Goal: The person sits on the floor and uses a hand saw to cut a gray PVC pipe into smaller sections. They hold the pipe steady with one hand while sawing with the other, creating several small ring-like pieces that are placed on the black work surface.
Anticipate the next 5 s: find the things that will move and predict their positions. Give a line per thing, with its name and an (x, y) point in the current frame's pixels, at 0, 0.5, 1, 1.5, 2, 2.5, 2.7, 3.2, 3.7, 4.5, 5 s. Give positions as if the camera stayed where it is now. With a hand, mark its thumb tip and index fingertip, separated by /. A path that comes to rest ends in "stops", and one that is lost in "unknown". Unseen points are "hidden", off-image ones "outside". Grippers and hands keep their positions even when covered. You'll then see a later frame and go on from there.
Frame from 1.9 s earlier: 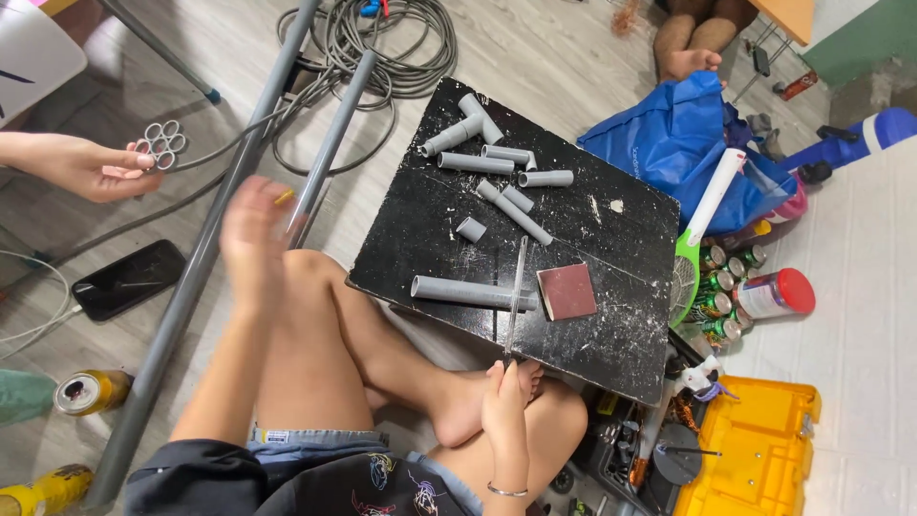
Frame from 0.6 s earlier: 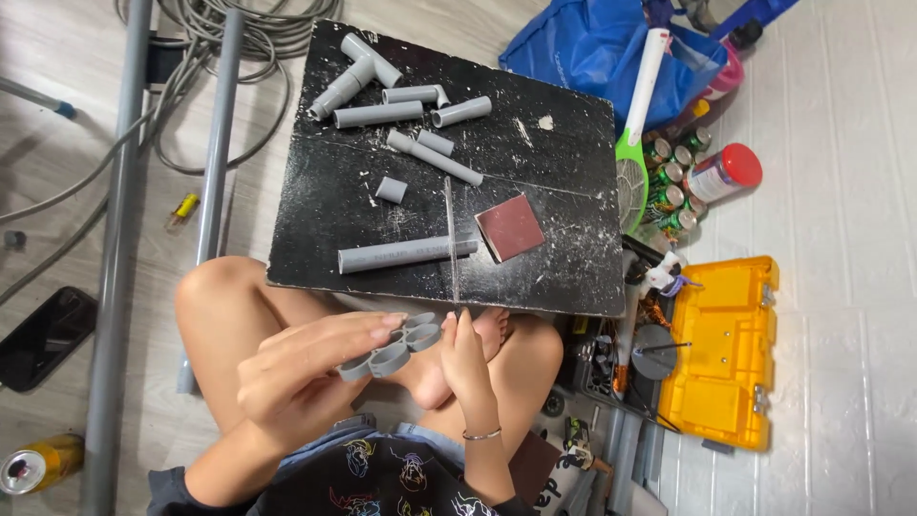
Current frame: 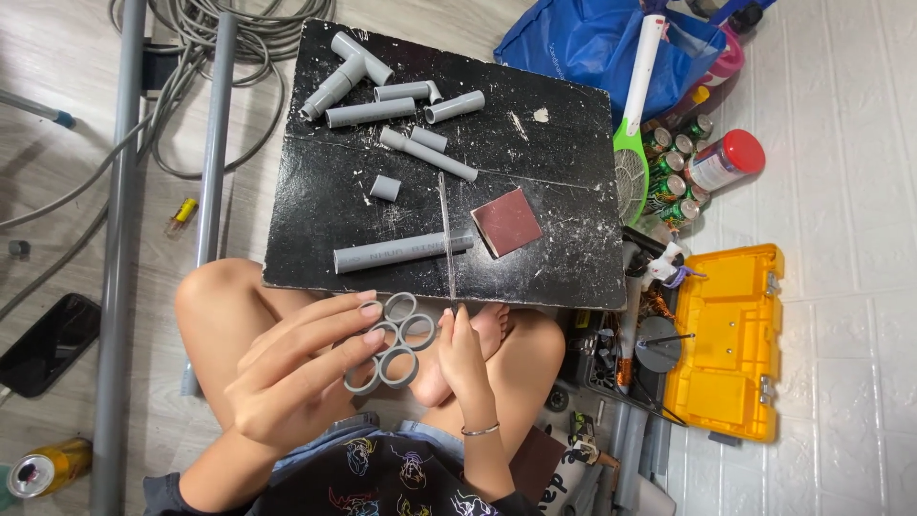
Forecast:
flower-shaped cluster of gray PVC rings: (388, 343) (397, 362) (378, 365) (382, 369) (365, 364) (246, 212) (157, 190) outside outside hidden hidden
left hand: (380, 355)/(379, 333) (370, 377)/(369, 343) (366, 375)/(362, 380) (376, 371)/(368, 384) (359, 365)/(338, 366) (250, 218)/(236, 197) (80, 230)/(140, 188) outside outside (174, 244)/(179, 265) (431, 255)/(430, 230)

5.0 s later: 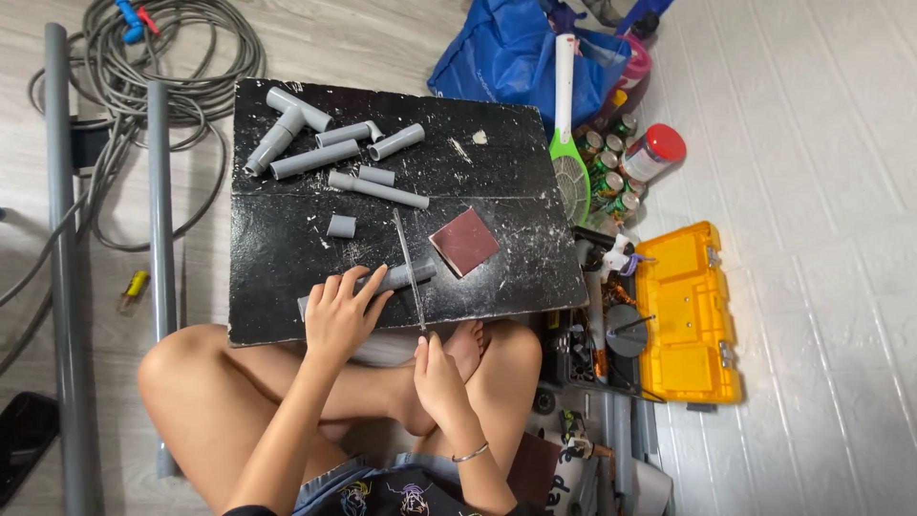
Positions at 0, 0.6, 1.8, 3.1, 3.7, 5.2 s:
thin hand saw: (411, 281) (425, 326) (411, 266) (412, 272) (417, 302) (418, 279)
right hand: (420, 345)/(421, 353) (432, 397)/(433, 406) (421, 323)/(423, 331) (416, 329)/(421, 329) (430, 365)/(432, 378) (438, 328)/(422, 335)

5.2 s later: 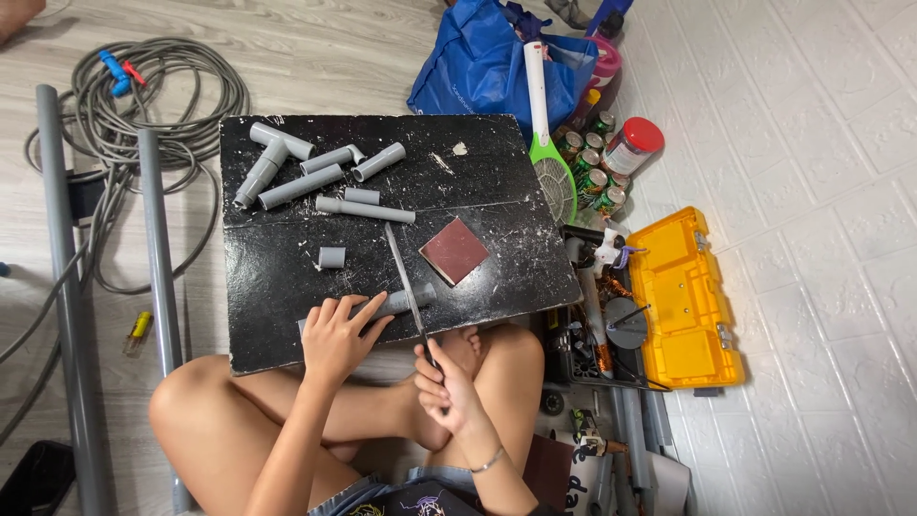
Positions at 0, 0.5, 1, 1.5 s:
thin hand saw: (411, 295) (418, 334) (412, 305) (416, 320)
right hand: (436, 342)/(421, 350) (440, 392)/(429, 404) (434, 351)/(423, 362) (439, 377)/(423, 387)

